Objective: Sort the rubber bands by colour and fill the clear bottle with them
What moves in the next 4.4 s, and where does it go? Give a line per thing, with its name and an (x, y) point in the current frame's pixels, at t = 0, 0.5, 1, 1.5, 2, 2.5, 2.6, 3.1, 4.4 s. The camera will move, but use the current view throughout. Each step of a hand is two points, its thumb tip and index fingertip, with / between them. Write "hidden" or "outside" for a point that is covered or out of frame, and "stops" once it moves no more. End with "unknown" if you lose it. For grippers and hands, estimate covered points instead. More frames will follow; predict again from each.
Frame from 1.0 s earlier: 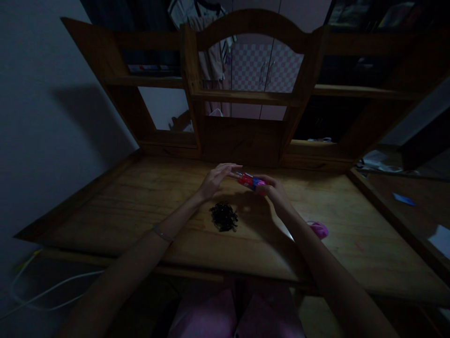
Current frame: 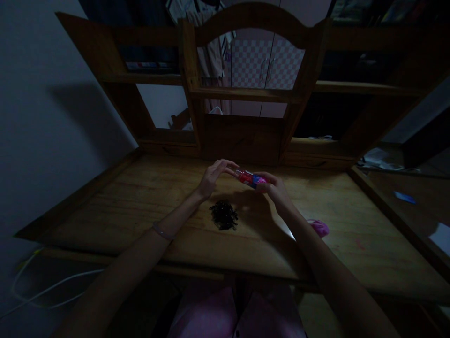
left hand: (225, 162)/(239, 168) (229, 164)/(241, 167) (236, 174)/(245, 174) (242, 181)/(249, 181) (240, 175)/(239, 172) (240, 174)/(245, 177) (240, 174)/(244, 178) (238, 173)/(242, 178) (242, 181)/(246, 181)

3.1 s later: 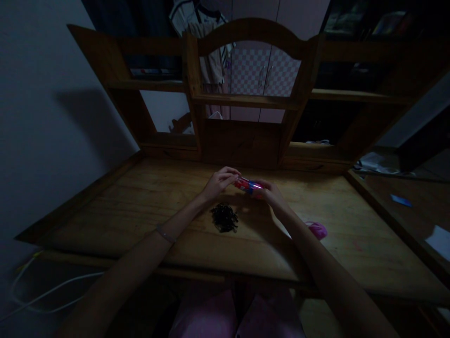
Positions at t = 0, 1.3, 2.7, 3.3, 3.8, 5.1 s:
left hand: (238, 176)/(242, 181) (241, 184)/(246, 184) (234, 173)/(239, 180) (234, 172)/(237, 176) (233, 171)/(240, 178) (224, 165)/(235, 169)

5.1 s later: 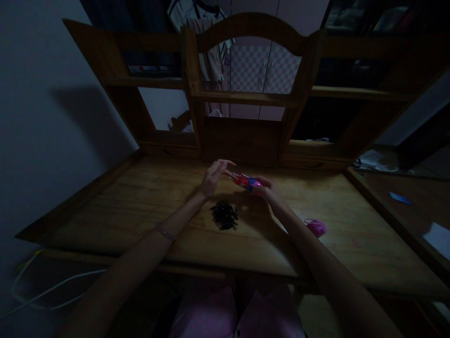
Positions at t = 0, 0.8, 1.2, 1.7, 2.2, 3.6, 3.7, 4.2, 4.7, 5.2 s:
clear bottle of coloured rubber bands: (250, 184) (266, 214) (275, 238) (258, 238) (249, 228) (253, 225) (255, 226) (262, 224) stops
bunch of black rubber bands: (224, 215) (224, 215) (226, 215) (227, 214) (229, 212) (236, 205) (237, 206) (244, 203) (245, 209) (245, 203)
right hand: (255, 189)/(249, 179) (272, 229)/(265, 210) (274, 248)/(275, 235) (262, 250)/(260, 231) (251, 237)/(249, 220) (253, 233)/(255, 218) (253, 233)/(255, 218) (258, 230)/(260, 217) stops

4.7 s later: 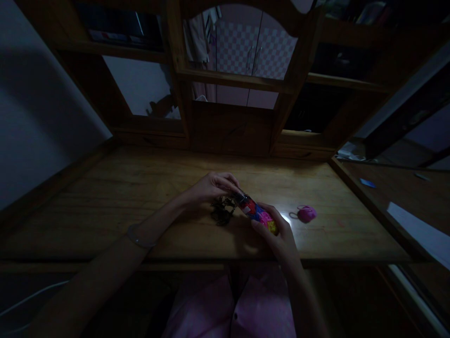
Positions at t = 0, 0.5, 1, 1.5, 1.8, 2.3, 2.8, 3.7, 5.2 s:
bunch of black rubber bands: (243, 199) (243, 193) (243, 195) (242, 197) (242, 200) (247, 198) (250, 197) (250, 196) (253, 194)
left hand: (236, 194)/(241, 194) (236, 193)/(238, 188) (235, 194)/(236, 189) (237, 194)/(236, 191) (238, 197)/(238, 194) (236, 196)/(243, 195) (241, 198)/(245, 195) (242, 194)/(243, 193) (222, 218)/(240, 184)
right hand: (256, 220)/(256, 206) (258, 220)/(257, 207) (258, 220)/(257, 207) (256, 220)/(255, 207) (256, 220)/(255, 207) (260, 217)/(259, 206) (261, 215)/(261, 206) (261, 215)/(260, 206) (266, 214)/(264, 206)

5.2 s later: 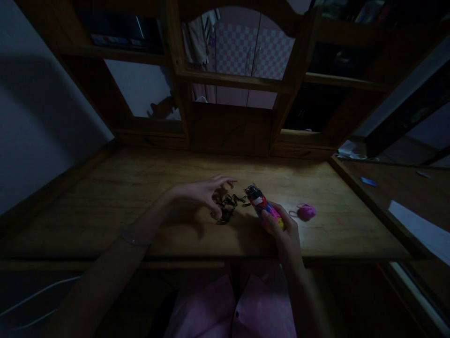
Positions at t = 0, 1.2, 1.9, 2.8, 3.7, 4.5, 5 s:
bunch of black rubber bands: (226, 207) (229, 210) (225, 209) (230, 211) (236, 207) (227, 206) (227, 203)
left hand: (223, 216)/(240, 183) (237, 200)/(245, 205) (230, 184)/(239, 182) (239, 203)/(246, 205) (237, 203)/(248, 204) (224, 223)/(237, 204) (228, 210)/(234, 208)

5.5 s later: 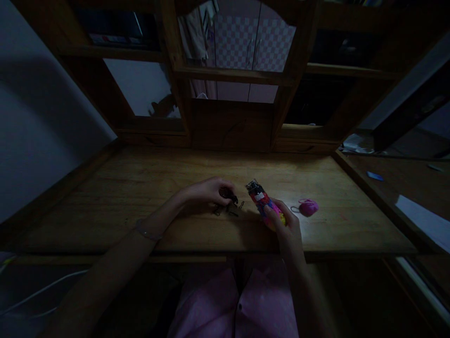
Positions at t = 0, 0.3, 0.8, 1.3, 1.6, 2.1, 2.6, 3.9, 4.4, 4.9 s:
clear bottle of coloured rubber bands: (265, 205) (259, 209) stops
bunch of black rubber bands: (227, 194) (228, 187) (226, 184) (229, 187) (231, 189) (233, 190) (233, 191) (236, 191) (237, 192) (240, 194)
left hand: (230, 203)/(234, 200) (231, 196)/(233, 191) (228, 192)/(229, 187) (231, 195)/(232, 189) (232, 197)/(235, 190) (233, 190)/(235, 186) (230, 190)/(235, 187) (238, 187)/(238, 183) (238, 190)/(240, 186) (239, 190)/(240, 182)
right hand: (267, 207)/(263, 203) (258, 213)/(257, 205) (256, 215)/(257, 203) (255, 217)/(255, 204) (254, 216)/(255, 204) (256, 215)/(256, 203) stops

